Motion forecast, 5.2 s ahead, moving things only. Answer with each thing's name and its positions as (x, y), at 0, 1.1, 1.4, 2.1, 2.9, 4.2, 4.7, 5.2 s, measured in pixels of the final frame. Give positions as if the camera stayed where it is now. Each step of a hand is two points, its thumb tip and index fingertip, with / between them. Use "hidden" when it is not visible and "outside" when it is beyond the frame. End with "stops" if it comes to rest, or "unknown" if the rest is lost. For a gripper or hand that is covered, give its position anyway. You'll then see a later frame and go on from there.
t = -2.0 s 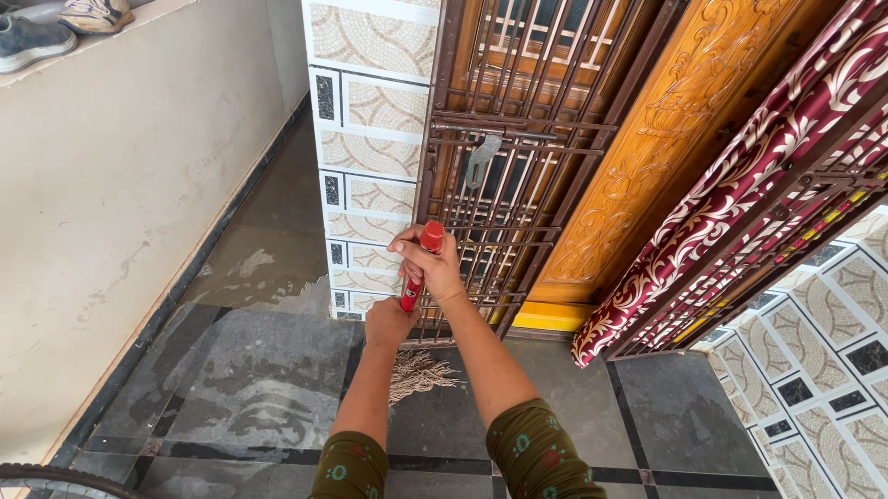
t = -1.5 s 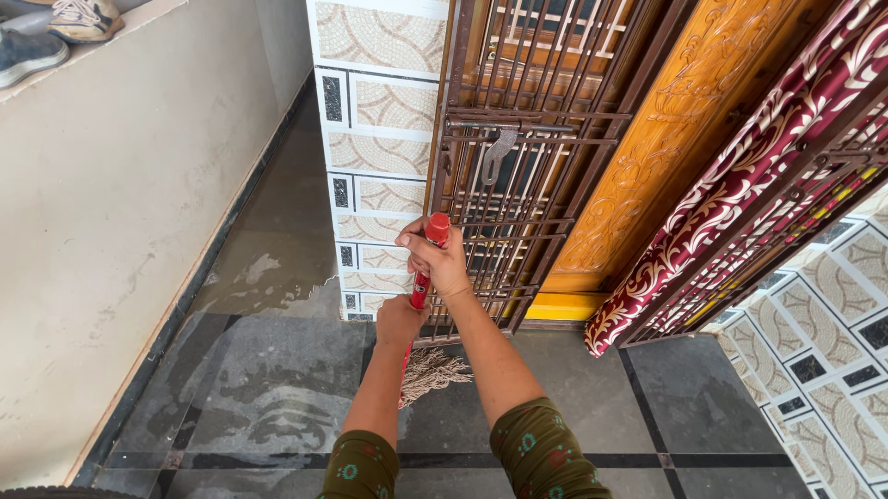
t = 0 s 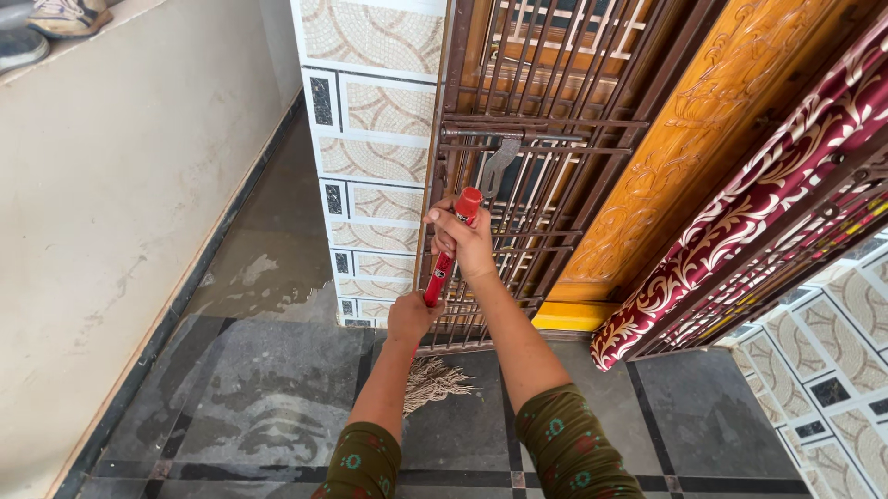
red-handled string mop: (427, 305) (382, 308) (386, 310) (337, 317) (352, 309) (346, 295) (303, 291) (230, 295)
left hand: (444, 304)/(428, 307) (403, 316)/(391, 317) (408, 321)/(399, 317) (357, 321)/(352, 318) (378, 318)/(368, 314) (369, 303)/(358, 300) (334, 301)/(324, 297) (266, 305)/(254, 299)
right hand: (434, 211)/(432, 220) (366, 251)/(374, 253) (388, 193)/(407, 213) (305, 292)/(321, 294) (347, 206)/(369, 224) (335, 183)/(358, 201) (270, 206)/(294, 218) (189, 264)/(211, 266)

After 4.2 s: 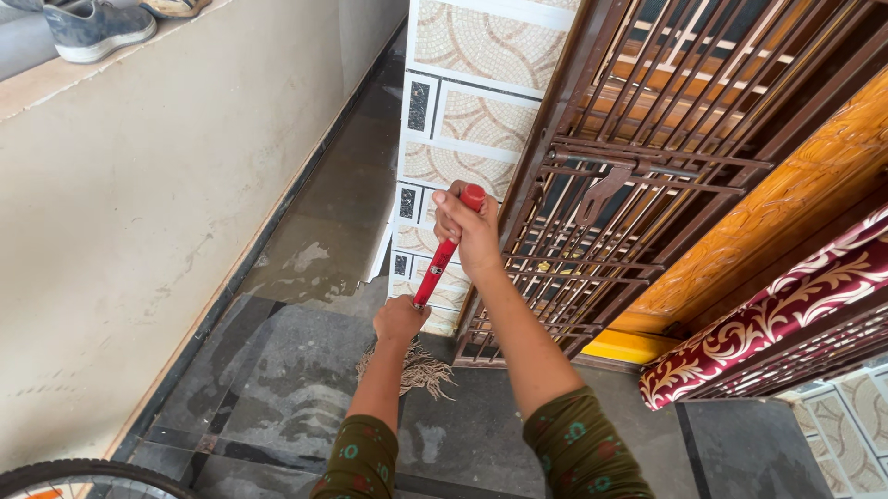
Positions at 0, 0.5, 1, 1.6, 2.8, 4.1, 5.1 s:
red-handled string mop: (418, 305) (373, 296) (297, 292) (257, 291) (215, 301) (163, 401) (250, 343)
left hand: (429, 310)/(416, 306) (392, 304)/(381, 299) (322, 301)/(310, 294) (284, 300)/(274, 297) (253, 311)/(245, 308) (210, 377)/(196, 379) (292, 339)/(283, 332)
right hand: (438, 193)/(458, 213) (366, 211)/(387, 224) (275, 263)/(294, 267) (256, 206)/(273, 218) (185, 250)/(201, 255) (48, 343)/(88, 338) (152, 242)/(175, 253)

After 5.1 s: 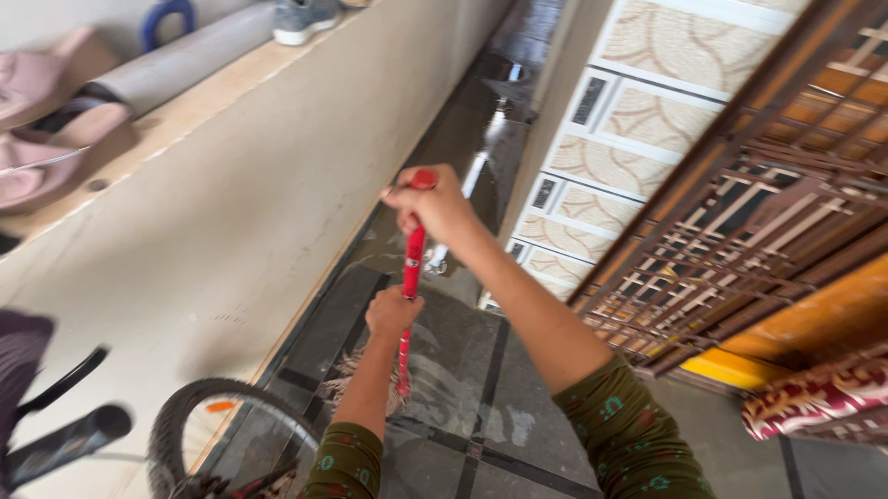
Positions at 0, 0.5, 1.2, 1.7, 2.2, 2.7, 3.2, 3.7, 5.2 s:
red-handled string mop: (409, 295) (403, 309) (448, 303) (478, 303) (476, 310) (495, 304) (501, 304) (541, 308) (577, 319)
left hand: (421, 301)/(411, 294) (425, 301)/(420, 287) (467, 308)/(445, 312) (482, 308)/(474, 304) (486, 320)/(467, 316) (499, 312)/(485, 309) (505, 310)/(505, 287) (534, 323)/(523, 320) (571, 319)/(553, 319)
right hand: (386, 193)/(401, 204) (387, 284)/(404, 295) (459, 177)/(479, 193) (535, 226)/(544, 246) (487, 264)/(502, 284) (511, 203)/(521, 229) (498, 275)/(516, 292) (566, 208)/(579, 231) (615, 254)/(622, 280)

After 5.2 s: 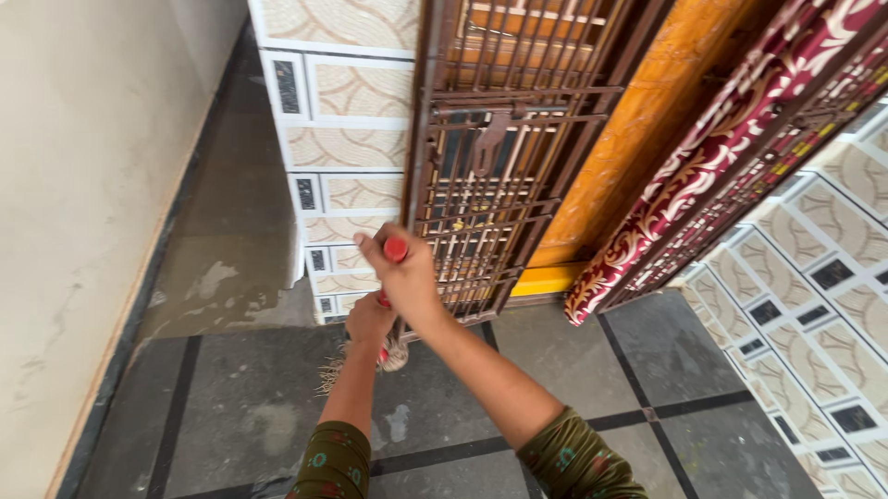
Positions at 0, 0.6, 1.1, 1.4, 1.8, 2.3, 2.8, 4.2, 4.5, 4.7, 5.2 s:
red-handled string mop: (384, 302) (412, 299) (413, 308) (409, 331) (395, 354) (412, 357) (437, 357) (435, 354) (407, 354) (394, 361) (401, 356)
left hand: (399, 297)/(385, 302) (423, 296)/(409, 299) (424, 304)/(406, 304) (421, 322)/(410, 320) (411, 338)/(401, 338) (421, 343)/(407, 340) (442, 341)/(426, 341) (443, 340)/(423, 351) (415, 343)/(399, 346) (401, 348)/(385, 347) (406, 347)/(386, 343)
right hand: (359, 239)/(377, 262) (403, 181)/(417, 206) (396, 203)/(419, 221) (391, 237)/(413, 254) (363, 278)/(388, 292) (392, 295)/(416, 307) (451, 274)/(467, 300) (444, 226)/(456, 249) (418, 256)/(434, 278) (401, 304)/(417, 324) (411, 242)/(428, 261)

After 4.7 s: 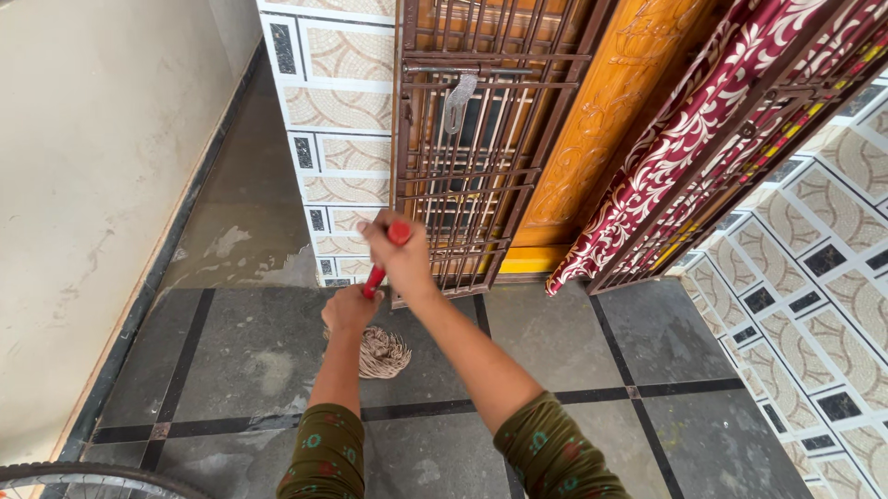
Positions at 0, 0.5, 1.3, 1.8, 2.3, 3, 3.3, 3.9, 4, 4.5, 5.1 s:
red-handled string mop: (368, 294) (372, 289) (321, 299) (298, 297) (260, 305) (181, 327) (121, 356) (128, 403) (155, 414) (243, 467) (247, 475)
left hand: (382, 295)/(369, 295) (386, 294)/(370, 291) (342, 299)/(328, 297) (325, 298)/(308, 297) (292, 301)/(275, 298) (230, 317)/(212, 316) (173, 342)/(153, 344) (182, 376)/(161, 382) (208, 379)/(185, 386) (286, 414)/(269, 413) (293, 426)/(279, 421)
right hand: (362, 226)/(375, 245) (371, 174)/(384, 191) (301, 230)/(321, 244) (257, 189)/(284, 206) (194, 229)/(228, 239) (63, 228)/(108, 236) (7, 298)/(51, 302) (36, 358)/(82, 354) (46, 361)/(99, 353) (94, 420)/(163, 407) (104, 444)/(180, 429)

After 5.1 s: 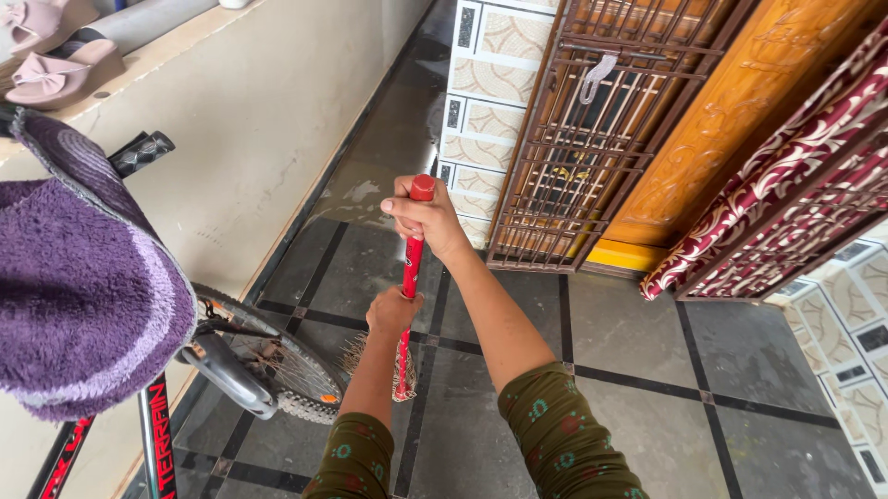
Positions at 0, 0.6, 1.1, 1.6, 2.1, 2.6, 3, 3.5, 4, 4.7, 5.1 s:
red-handled string mop: (408, 295) (425, 297) (444, 302) (441, 299) (440, 311) (474, 309) (468, 321) (527, 318) (514, 323) (582, 329) (594, 325)
left hand: (422, 297)/(409, 295) (439, 299)/(427, 299) (454, 302)/(445, 300) (447, 299)/(436, 299) (451, 309)/(435, 309) (478, 308)/(466, 304) (471, 320)/(461, 316) (526, 319)/(512, 315) (513, 324)/(503, 321) (569, 336)/(557, 340) (576, 329)/(566, 321)
right hand: (386, 203)/(418, 211) (420, 202)/(449, 214) (456, 205)/(482, 218) (450, 215)/(472, 227) (438, 262)/(453, 274) (481, 214)/(497, 226) (467, 292)/(491, 302) (549, 219)/(569, 236) (520, 283)/(539, 293) (629, 199)/(649, 221) (659, 230)/(668, 256)

